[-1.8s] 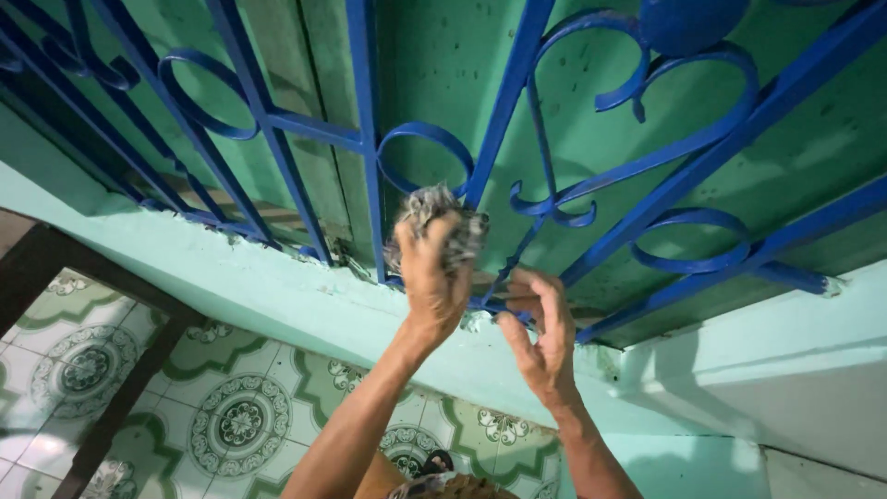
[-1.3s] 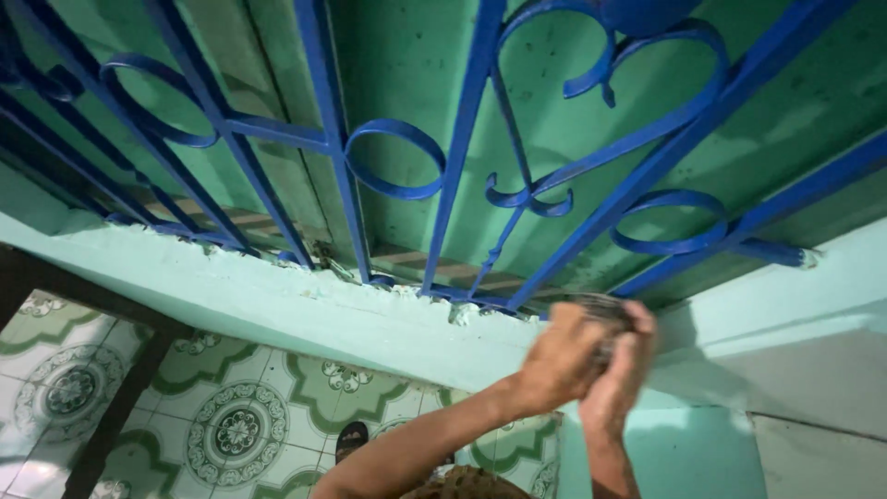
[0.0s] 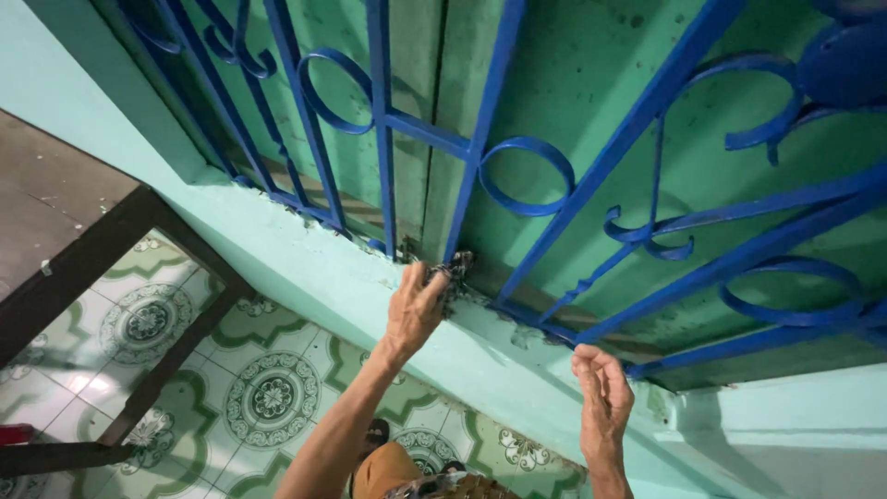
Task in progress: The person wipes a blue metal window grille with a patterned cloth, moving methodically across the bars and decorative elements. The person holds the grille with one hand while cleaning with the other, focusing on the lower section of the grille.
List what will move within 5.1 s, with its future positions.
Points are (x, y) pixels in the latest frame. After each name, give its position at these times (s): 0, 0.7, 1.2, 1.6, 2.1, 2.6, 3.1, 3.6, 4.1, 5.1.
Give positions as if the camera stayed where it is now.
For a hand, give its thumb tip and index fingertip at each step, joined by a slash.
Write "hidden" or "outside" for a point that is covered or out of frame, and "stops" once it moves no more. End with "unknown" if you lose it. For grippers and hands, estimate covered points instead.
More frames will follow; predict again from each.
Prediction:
black-and-white striped cloth: (443, 274) (399, 230) (290, 175) (437, 273) (359, 279) (302, 243) (292, 177) (324, 138) (287, 88) (328, 92)
left hand: (435, 279)/(443, 275) (404, 245)/(406, 223) (321, 166)/(314, 152) (400, 271)/(406, 232) (321, 278)/(367, 254) (311, 242)/(317, 211) (290, 202)/(298, 159) (334, 167)/(334, 142) (314, 93)/(260, 47) (334, 110)/(329, 88)
right hand: (582, 368)/(580, 354) (533, 348)/(529, 337) (482, 333)/(479, 322) (416, 332)/(440, 285) (365, 254)/(372, 224) (302, 293)/(320, 248) (265, 206)/(302, 171) (291, 61)/(290, 43) (321, 78)/(336, 54) (348, 77)/(353, 70)

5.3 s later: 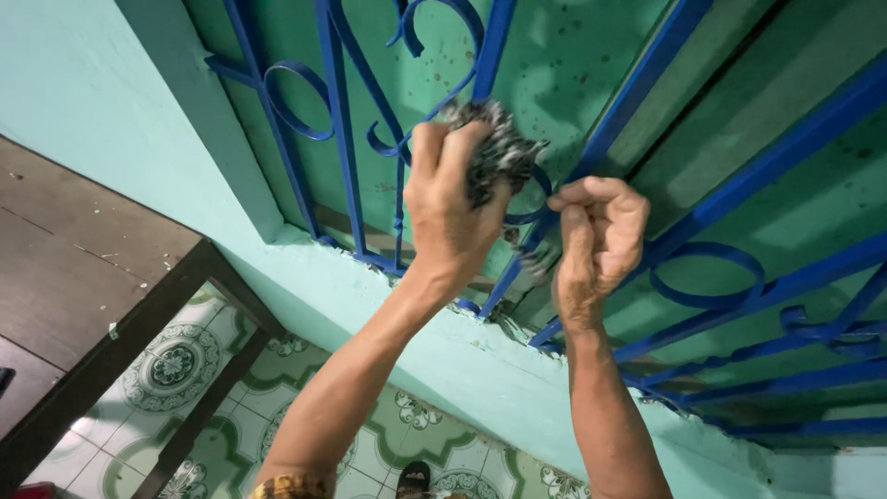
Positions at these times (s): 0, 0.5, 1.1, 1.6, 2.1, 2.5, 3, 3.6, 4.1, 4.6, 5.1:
black-and-white striped cloth: (488, 152) (494, 233) (478, 272) (472, 274) (465, 299) (462, 187) (434, 159) (457, 135) (399, 231) (397, 111) (417, 79)
left hand: (503, 172)/(497, 134) (507, 226)/(499, 186) (458, 263)/(449, 240) (455, 275)/(443, 247) (461, 291)/(469, 271) (481, 212)/(451, 167) (458, 185)/(451, 168) (476, 165)/(467, 139) (415, 234)/(405, 231) (428, 133)/(419, 112) (437, 103)/(432, 71)
right hand: (576, 204)/(587, 186) (537, 233)/(564, 195) (514, 273)/(497, 280) (472, 299)/(507, 244) (473, 285)/(470, 259) (524, 252)/(526, 224) (518, 214)/(519, 194) (525, 164)/(544, 140) (526, 155)/(549, 130) (554, 171)/(544, 135) (564, 177)/(549, 151)

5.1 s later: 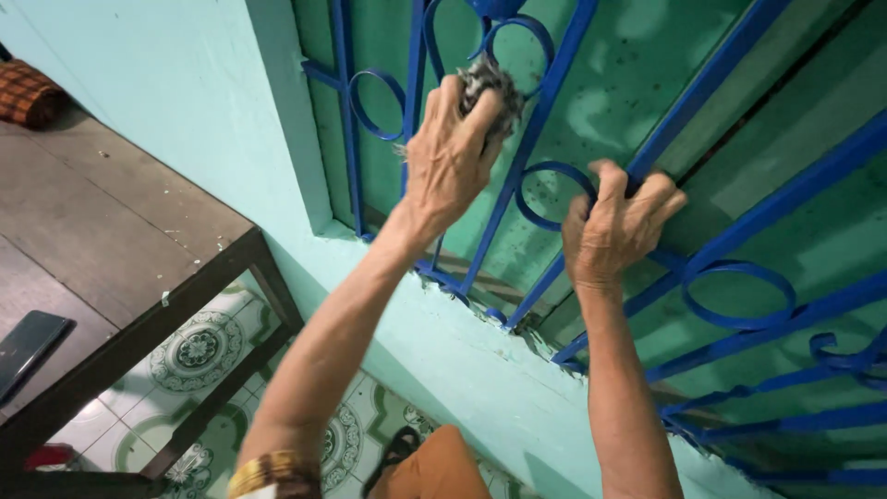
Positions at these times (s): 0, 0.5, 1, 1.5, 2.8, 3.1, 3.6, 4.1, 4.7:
black-and-white striped cloth: (485, 97) (414, 34) (379, 42) (439, 212) (411, 256) (429, 247) (443, 249) (383, 159) (369, 213)
left hand: (498, 120)/(501, 91) (433, 52)/(409, 22) (380, 25)/outside (454, 228)/(441, 210) (434, 265)/(421, 258) (449, 255)/(441, 247) (457, 264)/(452, 245) (404, 174)/(398, 154) (389, 210)/(378, 204)
right hand: (604, 197)/(595, 171) (597, 202)/(587, 169) (587, 198)/(579, 167) (588, 186)/(585, 166) (589, 177)/(581, 166) (585, 177)/(579, 167) (590, 195)/(576, 169) stops

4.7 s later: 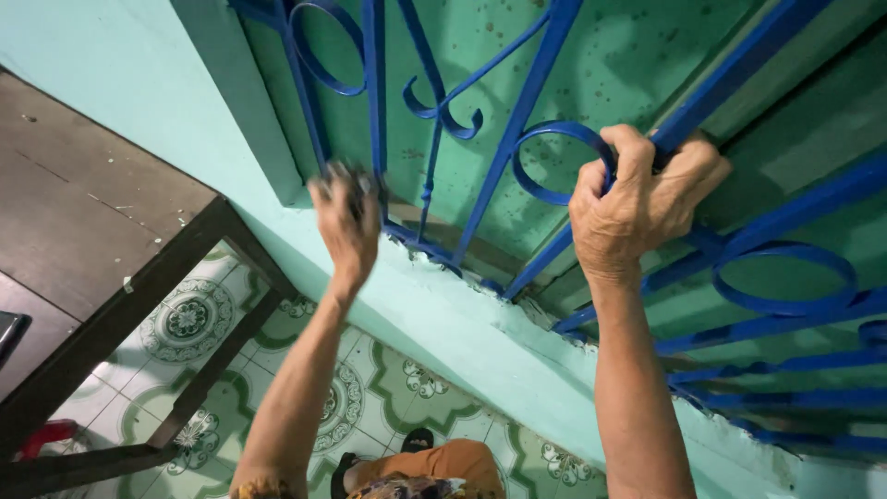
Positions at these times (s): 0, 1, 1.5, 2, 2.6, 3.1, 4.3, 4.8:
black-and-white striped cloth: (352, 190) hidden hidden hidden hidden (335, 56) (324, 107) (307, 198)
left hand: (375, 186)/(362, 178) outside unknown
right hand: (619, 165)/(608, 131) (631, 169)/(620, 134) (641, 172)/(625, 144) (637, 167)/(623, 153) (645, 183)/(631, 149) (637, 179)/(623, 150) (634, 169)/(624, 145) (628, 168)/(618, 133)

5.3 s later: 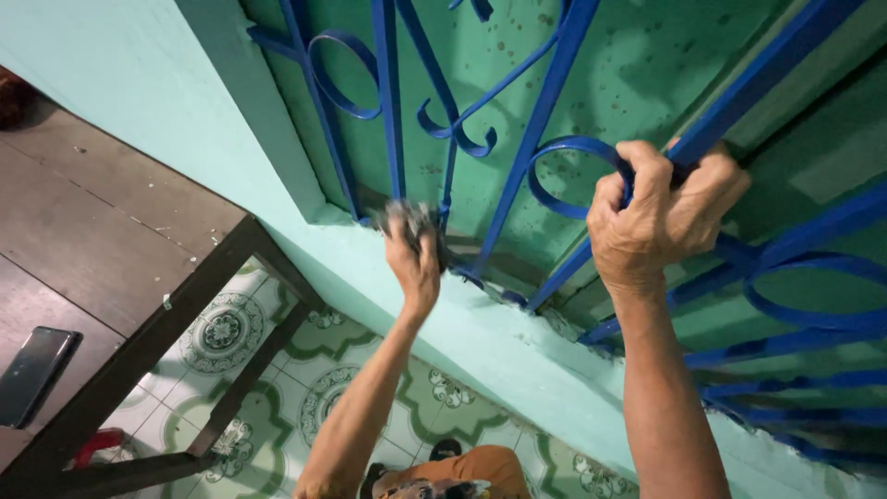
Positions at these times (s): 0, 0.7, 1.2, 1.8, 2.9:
black-and-white striped cloth: (410, 225) (445, 262) (416, 242) (524, 267) (475, 278)
left hand: (426, 234)/(411, 208) (463, 287)/(459, 271) (428, 257)/(426, 236) (536, 276)/(531, 254) (484, 293)/(484, 268)

